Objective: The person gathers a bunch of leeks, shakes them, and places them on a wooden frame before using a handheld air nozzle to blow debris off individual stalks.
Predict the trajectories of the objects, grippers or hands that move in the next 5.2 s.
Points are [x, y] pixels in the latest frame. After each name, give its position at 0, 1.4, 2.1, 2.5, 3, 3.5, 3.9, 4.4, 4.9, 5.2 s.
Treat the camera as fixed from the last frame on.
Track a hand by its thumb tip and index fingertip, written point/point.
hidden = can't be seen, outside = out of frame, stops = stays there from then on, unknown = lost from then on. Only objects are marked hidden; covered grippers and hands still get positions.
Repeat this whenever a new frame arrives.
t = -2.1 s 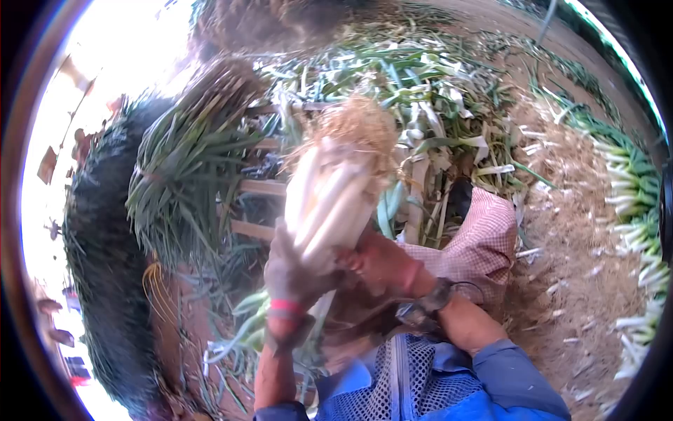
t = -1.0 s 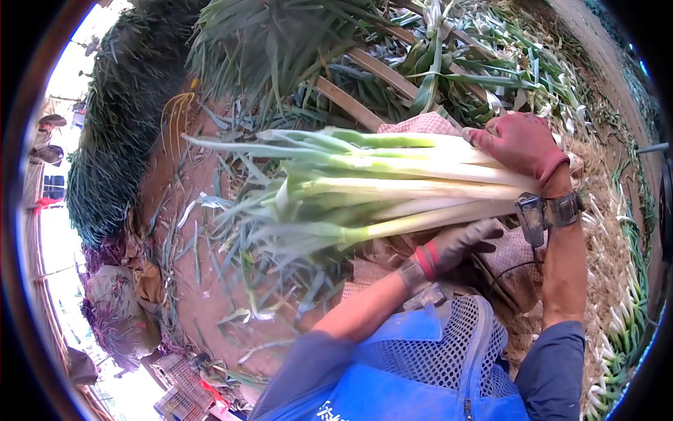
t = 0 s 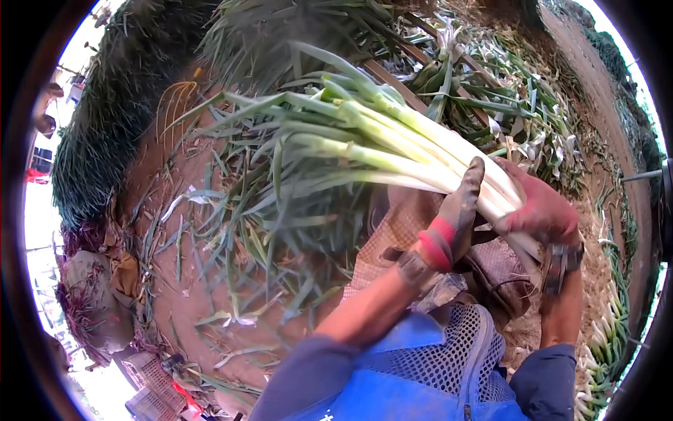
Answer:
large bunch of peeled leeks: [394, 147] [412, 139] [404, 136] [421, 125] [441, 122] [493, 130] [466, 150] [570, 168] hidden [642, 333]
left hand: [477, 157]/[496, 171] [267, 188]/[266, 196] [330, 151]/[326, 151] [254, 196]/[255, 206] [420, 212]/[431, 222] [468, 237]/[464, 200] [455, 158]/[442, 149] [538, 116]/[520, 102] [649, 278]/[652, 263] [632, 316]/[634, 305]
right hand: [497, 224]/[487, 167] [514, 211]/[496, 154] [514, 209]/[494, 152] [515, 211]/[499, 152] [510, 217]/[503, 154] [508, 213]/[505, 157] [471, 195]/[466, 150] [573, 190]/[572, 156] unknown

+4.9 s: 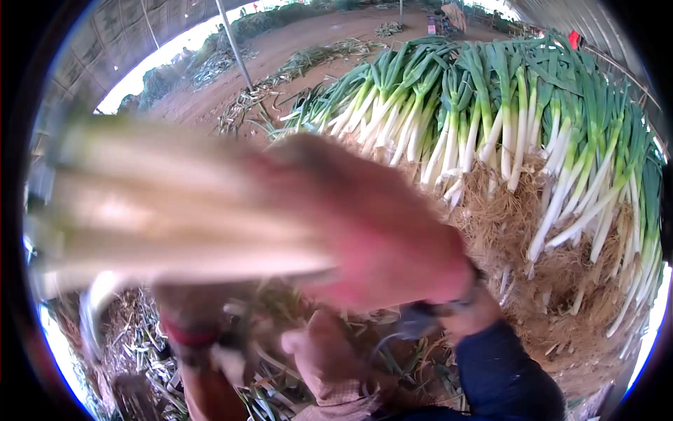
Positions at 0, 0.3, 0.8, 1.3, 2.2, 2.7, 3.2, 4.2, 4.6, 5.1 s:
large bunch of peeled leeks: [158, 210] [395, 65] [396, 91] [390, 106] hidden hidden hidden hidden hidden hidden
small bunch of three leeks: hidden hidden hidden hidden hidden hidden hidden [283, 368] [280, 369] [253, 377]
left hand: [240, 251]/[223, 219] [359, 173]/[343, 144] [230, 370]/[230, 369] [278, 418]/[274, 414] [252, 416]/[233, 419] [273, 394]/[255, 393] [148, 374]/[145, 366] [293, 366]/[294, 367] [287, 368]/[286, 363] [261, 378]/[264, 375]
right hand: [287, 244]/[250, 168] [396, 127]/[437, 104] [386, 123]/[414, 119] [352, 271]/[357, 262] [385, 372]/[387, 371] [376, 360]/[379, 358] [272, 362]/[278, 355] [283, 338]/[291, 337] [294, 334]/[300, 332] [284, 340]/[290, 338]

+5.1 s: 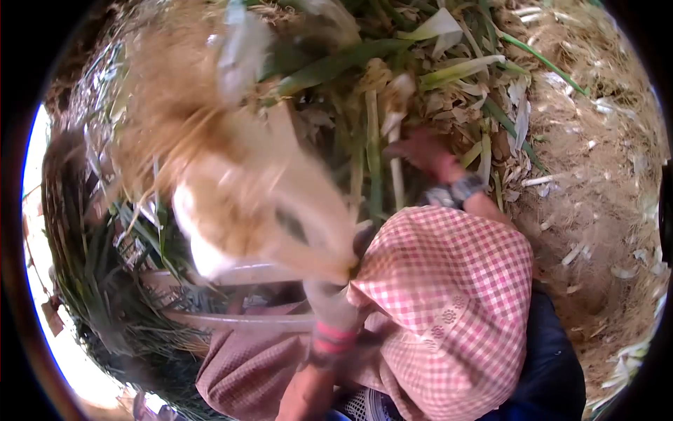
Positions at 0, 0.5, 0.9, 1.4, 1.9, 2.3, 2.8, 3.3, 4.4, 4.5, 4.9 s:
small bunch of three leeks: [321, 237] [224, 353] [321, 412] hidden hidden hidden outside outside outside outside outside
left hand: [362, 271]/[349, 236] [291, 361]/[284, 322] [364, 382]/[367, 358] unknown
right hand: [389, 141]/[393, 140] outside outside unknown

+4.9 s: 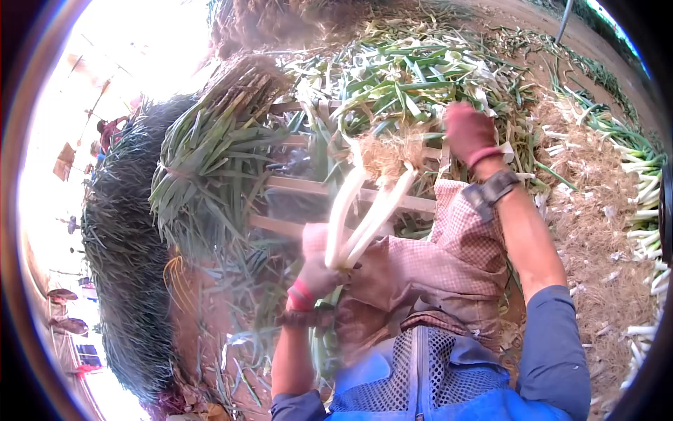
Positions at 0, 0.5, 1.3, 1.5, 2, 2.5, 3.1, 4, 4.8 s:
small bunch of three leeks: [347, 244] [378, 260] [345, 223] [331, 226] [334, 259] [510, 212] hidden hidden hidden
left hand: [348, 271]/[353, 257] [369, 288]/[373, 271] [358, 251]/[368, 227] [282, 242]/[310, 218] [293, 264]/[319, 239] [314, 173]/[337, 159] [519, 160]/[502, 120] [327, 223]/[313, 216] [346, 229]/[330, 218]
right hand: [452, 118]/[455, 120] [375, 241]/[367, 237] [406, 197]/[403, 185] [411, 205]/[408, 185] [414, 237]/[409, 218] [477, 212]/[475, 187] [637, 205]/[637, 211] [488, 286]/[489, 291] [497, 268]/[498, 268]

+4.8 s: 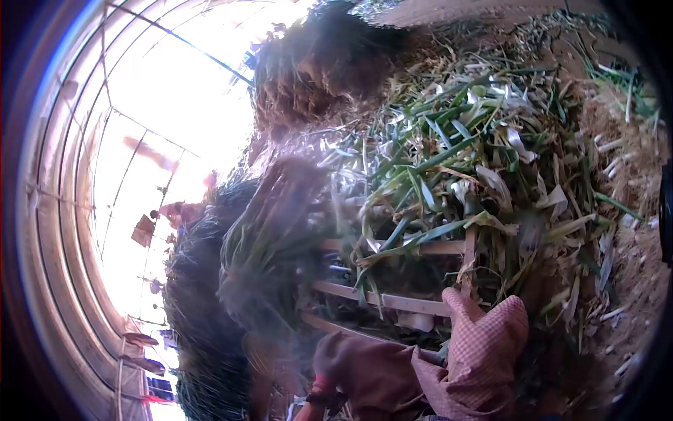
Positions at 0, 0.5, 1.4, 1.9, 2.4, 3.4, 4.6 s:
handheld air nozzle: hidden [538, 329] [385, 328] [414, 288] [344, 198] [367, 189] [403, 284]
left hand: [348, 343]/[337, 331] [354, 356]/[346, 339] [275, 316]/[282, 307] [312, 262]/[314, 260] [318, 167]/[314, 155] [364, 192]/[362, 187] [239, 269]/[241, 268]
right hand: [549, 342]/[552, 339] [521, 372]/[518, 358] [381, 358]/[393, 333] [416, 304]/[428, 304] [353, 213]/[356, 207] [379, 195]/[380, 194] [408, 301]/[413, 293]

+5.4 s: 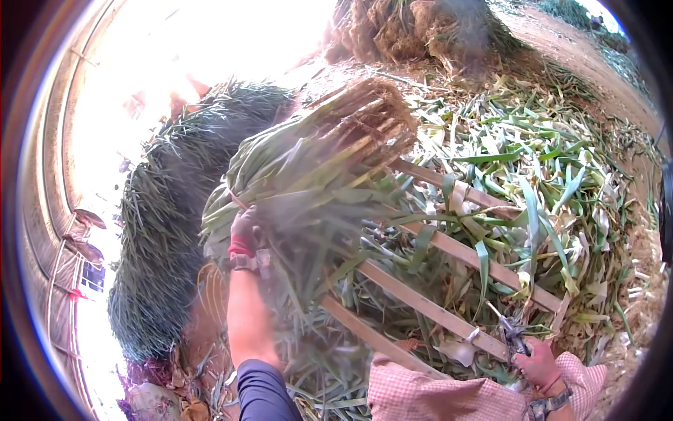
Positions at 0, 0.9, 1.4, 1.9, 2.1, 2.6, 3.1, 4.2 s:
handheld air nozzle: [512, 333] [506, 345] [509, 342] [512, 343] [510, 341] [514, 337] [518, 337] [522, 347]
tied bundle of unpeeled leeks: [310, 174] [332, 226] [354, 233] [351, 240] [350, 242] [362, 254] stops
left hand: [252, 202]/[251, 204] [403, 324]/[390, 317] [398, 350]/[390, 347] [403, 361]/[403, 353] [403, 364]/[401, 351] [372, 311]/[363, 271] [353, 205]/[337, 214] [453, 266]/[418, 221]
right hand: [518, 354]/[518, 344] [510, 365]/[513, 353] [513, 361]/[516, 354] [514, 362]/[517, 355] [513, 361]/[515, 354] [518, 358]/[521, 350] [524, 360]/[526, 349] [525, 367]/[528, 354]

